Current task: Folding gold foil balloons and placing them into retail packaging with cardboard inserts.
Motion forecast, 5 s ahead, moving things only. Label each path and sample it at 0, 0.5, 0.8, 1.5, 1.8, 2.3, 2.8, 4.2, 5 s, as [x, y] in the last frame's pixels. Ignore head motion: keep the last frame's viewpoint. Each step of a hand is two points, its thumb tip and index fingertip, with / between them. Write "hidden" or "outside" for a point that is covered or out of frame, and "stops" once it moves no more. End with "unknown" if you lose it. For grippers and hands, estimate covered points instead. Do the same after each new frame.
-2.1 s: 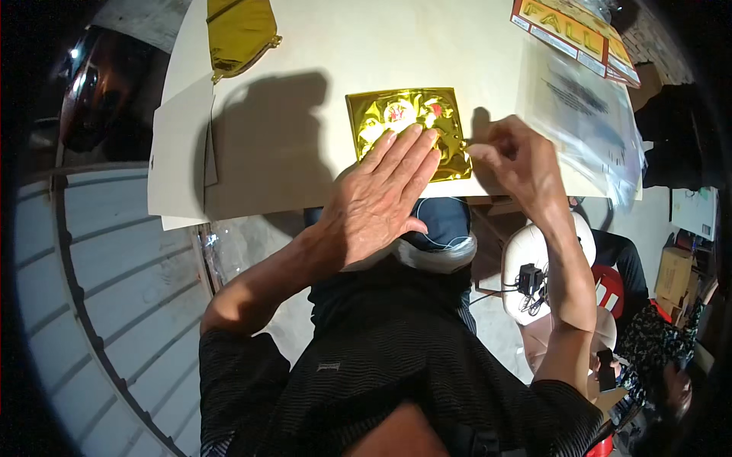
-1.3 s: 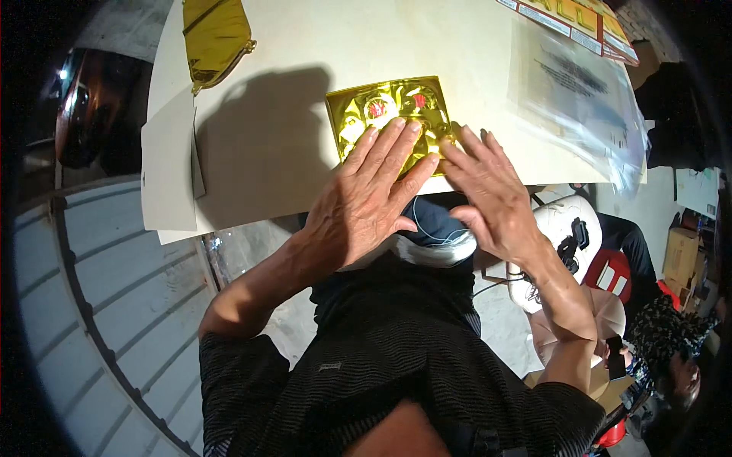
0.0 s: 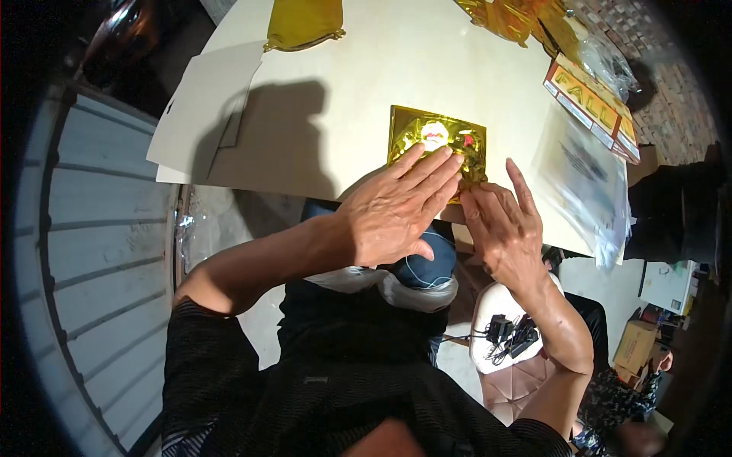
folded gold foil balloon: [438, 146] [439, 148] [447, 145] [490, 169] [485, 182] [487, 198] [488, 208] [487, 190] [475, 186]
cardboard insert card: [200, 114] [200, 114] [200, 114] [200, 114] [200, 114] [200, 114] [200, 114] [200, 114] [218, 104]
left hand: [428, 258]/[452, 179] [427, 208]/[429, 192] [444, 170]/[429, 173] [487, 138]/[473, 141] [477, 155]/[462, 154] [457, 206]/[470, 166] [456, 221]/[470, 187] [377, 156]/[381, 133] [183, 102]/[173, 100]
right hand: [478, 215]/[472, 193] [482, 201]/[481, 197] [495, 194]/[484, 185] [501, 182]/[498, 153] [493, 192]/[497, 165] [496, 208]/[500, 182] [492, 215]/[492, 195] [491, 198]/[488, 185] [485, 192]/[494, 169]

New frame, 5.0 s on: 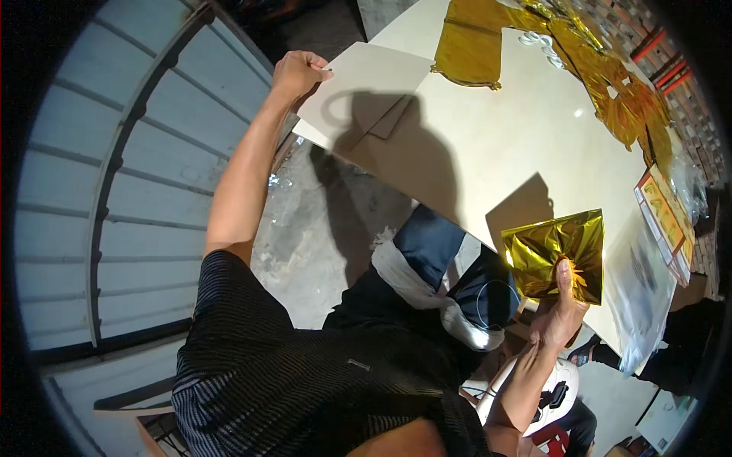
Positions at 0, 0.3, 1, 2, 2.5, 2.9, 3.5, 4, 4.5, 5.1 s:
folded gold foil balloon: [555, 256] [560, 262] [600, 294] [601, 284] [596, 292] [592, 288] stops
cardboard insert card: [360, 94] [350, 84] [541, 180] [545, 188] stops
small white ribbon coil: hidden hidden hidden [552, 98] [545, 167] [541, 164] [543, 178] [536, 177] [548, 184] [541, 180]
left hand: [330, 76]/[320, 70] [325, 59]/[322, 58] [555, 126]/[550, 123] [557, 94]/[545, 92] [540, 158]/[542, 156] [546, 160]/[542, 147] [542, 163]/[551, 170] [534, 173]/[551, 172] [555, 191]/[545, 179] [547, 177]/[544, 168]
right hand: [561, 263]/[573, 247] [568, 268]/[579, 254] [603, 307]/[615, 298] [606, 292]/[616, 283] [601, 302]/[610, 293] [596, 297]/[606, 290] [594, 296]/[603, 287] stops

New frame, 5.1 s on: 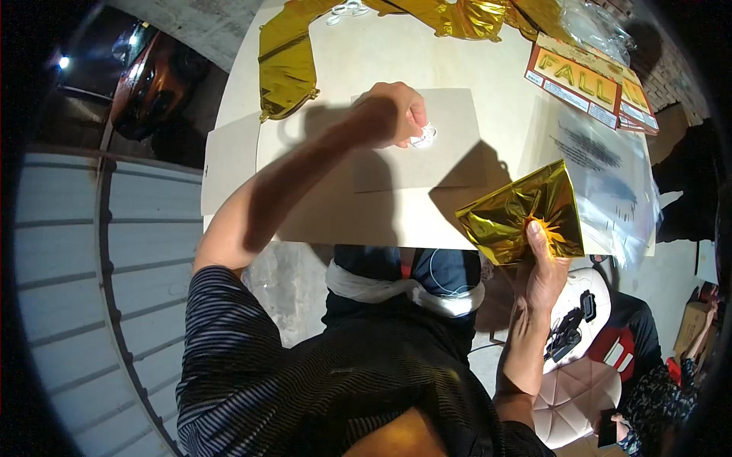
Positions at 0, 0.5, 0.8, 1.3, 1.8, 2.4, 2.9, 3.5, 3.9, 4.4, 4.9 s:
folded gold foil balloon: [524, 216] [521, 211] [526, 167] [465, 143] [457, 140] [450, 143] [455, 151] [468, 173] [484, 187] [497, 217] [507, 234]
cardboard insert card: [419, 143] [424, 146] [442, 153] [449, 147] [447, 139] [443, 142] [450, 149] [464, 172] [481, 187] [494, 215] [506, 233]
small white ribbon coil: [422, 136] [430, 138] [449, 143] hidden hidden hidden hidden hidden hidden hidden hidden
left hand: [418, 134]/[415, 125] [405, 109]/[391, 85] [410, 147]/[393, 116] [405, 138]/[381, 110] [418, 135]/[402, 125] [432, 138]/[421, 127] [432, 142]/[426, 131] [443, 161]/[441, 145] [458, 172]/[455, 154] [479, 205]/[476, 176] [472, 254]/[504, 203]
right hand: [530, 224]/[541, 204] [531, 216]/[542, 198] [531, 169]/[534, 160] [464, 133]/[467, 130] [454, 137]/[458, 128] [448, 135]/[451, 130] [490, 149]/[498, 177] [514, 172]/[515, 192] [499, 207]/[503, 195] [504, 232]/[514, 208] [513, 246]/[521, 224]

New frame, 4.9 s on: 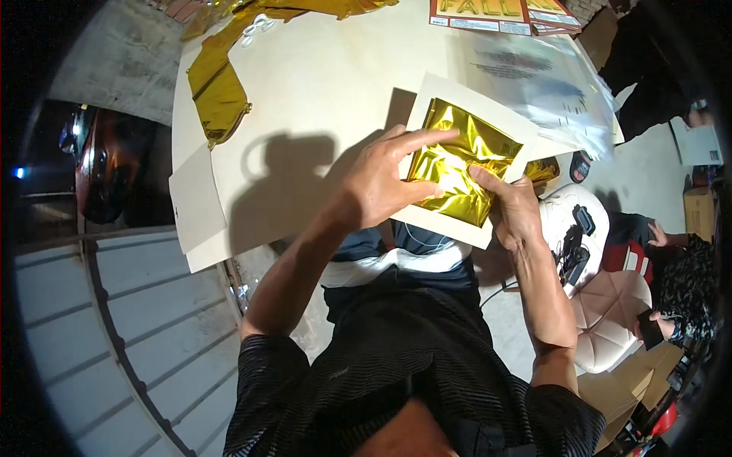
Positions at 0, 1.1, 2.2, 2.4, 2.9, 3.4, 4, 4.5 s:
folded gold foil balloon: [462, 162] [540, 208] [530, 163] [509, 162] [480, 175] [470, 178] [467, 177] [473, 178]
cardboard insert card: [460, 160] [535, 205] [527, 159] [509, 160] [478, 176] [467, 179] [464, 177] [473, 178]
clear plastic bag with printed warning: hidden [511, 82] [381, 117] [374, 123] [380, 121] [382, 119] [380, 117] [389, 113]
left hand: [434, 191]/[445, 133] [502, 106]/[501, 91] [406, 150]/[405, 141] [418, 145]/[417, 140] [433, 146]/[422, 132] [424, 142]/[422, 132] [428, 107]/[427, 96] [445, 103]/[441, 105]
right hand: [472, 171]/[475, 151] [550, 222]/[556, 203] [544, 176]/[550, 167] [518, 173]/[531, 161] [486, 187]/[495, 168] [482, 187]/[489, 171] [480, 183]/[484, 175] [484, 187]/[492, 171]

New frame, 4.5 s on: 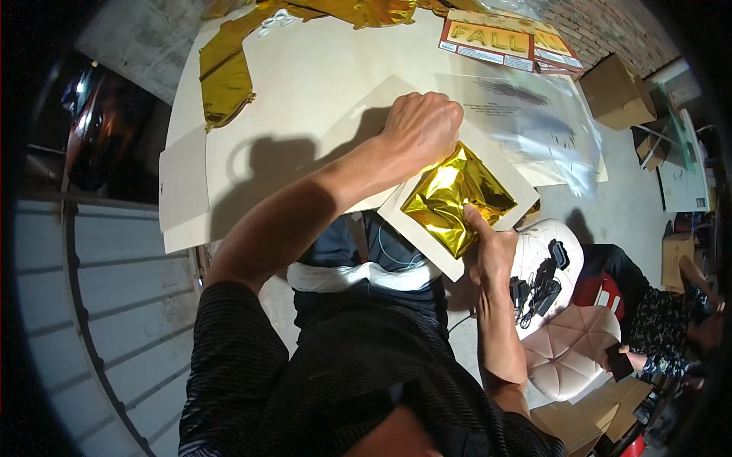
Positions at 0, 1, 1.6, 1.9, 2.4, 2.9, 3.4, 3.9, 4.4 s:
folded gold foil balloon: [457, 200] [459, 209] [458, 204] [450, 202] [434, 207] [425, 200] [419, 198] [417, 189] [412, 193]
cardboard insert card: [457, 200] [459, 209] [456, 205] [447, 203] [432, 208] [424, 201] [419, 199] [419, 193] [412, 194]
left hand: [442, 125]/[437, 126] [421, 183]/[426, 172] [415, 200]/[420, 187] [411, 195]/[413, 183] [402, 185]/[413, 169] [408, 177]/[411, 169] [383, 181]/[390, 168] [359, 178]/[368, 163] [402, 204]/[408, 163]
right hand: [467, 209]/[476, 195] [465, 217]/[470, 206] [459, 217]/[465, 207] [451, 213]/[456, 202] [451, 230]/[443, 242] [440, 225]/[431, 239] [434, 223]/[425, 238] [437, 219]/[425, 230] [426, 219]/[415, 226]

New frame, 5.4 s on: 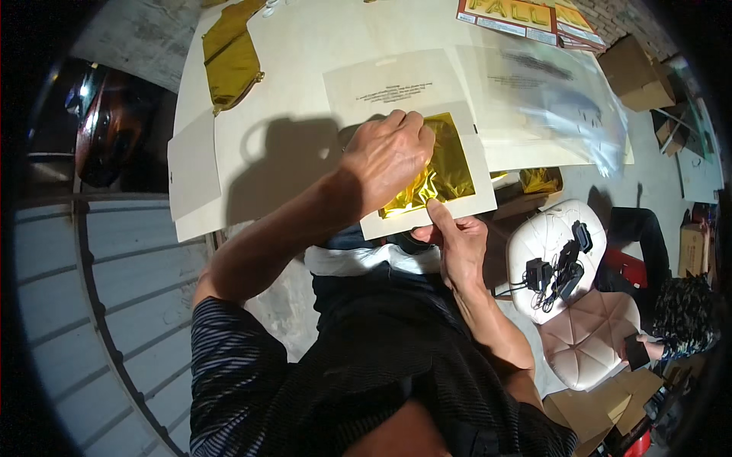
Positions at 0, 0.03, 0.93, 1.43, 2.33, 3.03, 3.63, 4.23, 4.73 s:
folded gold foil balloon: [429, 167] [429, 166] [415, 145] [412, 148] [411, 147] [410, 157] stops
cardboard insert card: [426, 168] [426, 167] [417, 151] [413, 154] [412, 151] [412, 160] stops
clear plastic bag with printed warning: [395, 101] [395, 99] [406, 111] [406, 128] [410, 135] [409, 147] [405, 154] [415, 155] [411, 154]
left hand: [406, 150]/[413, 137] [406, 150]/[413, 137] [414, 175]/[425, 160] [408, 176]/[420, 161] [398, 161]/[417, 142] [397, 192]/[404, 179] [420, 215]/[435, 217] [423, 229]/[432, 226] [401, 214]/[413, 213]
right hand: [432, 202]/[423, 213] [432, 202]/[423, 212] [427, 194]/[417, 204] [423, 195]/[412, 206] [441, 204]/[432, 194] [441, 194]/[432, 195] [443, 209]/[440, 205] [460, 212]/[453, 218] [442, 217]/[435, 219]

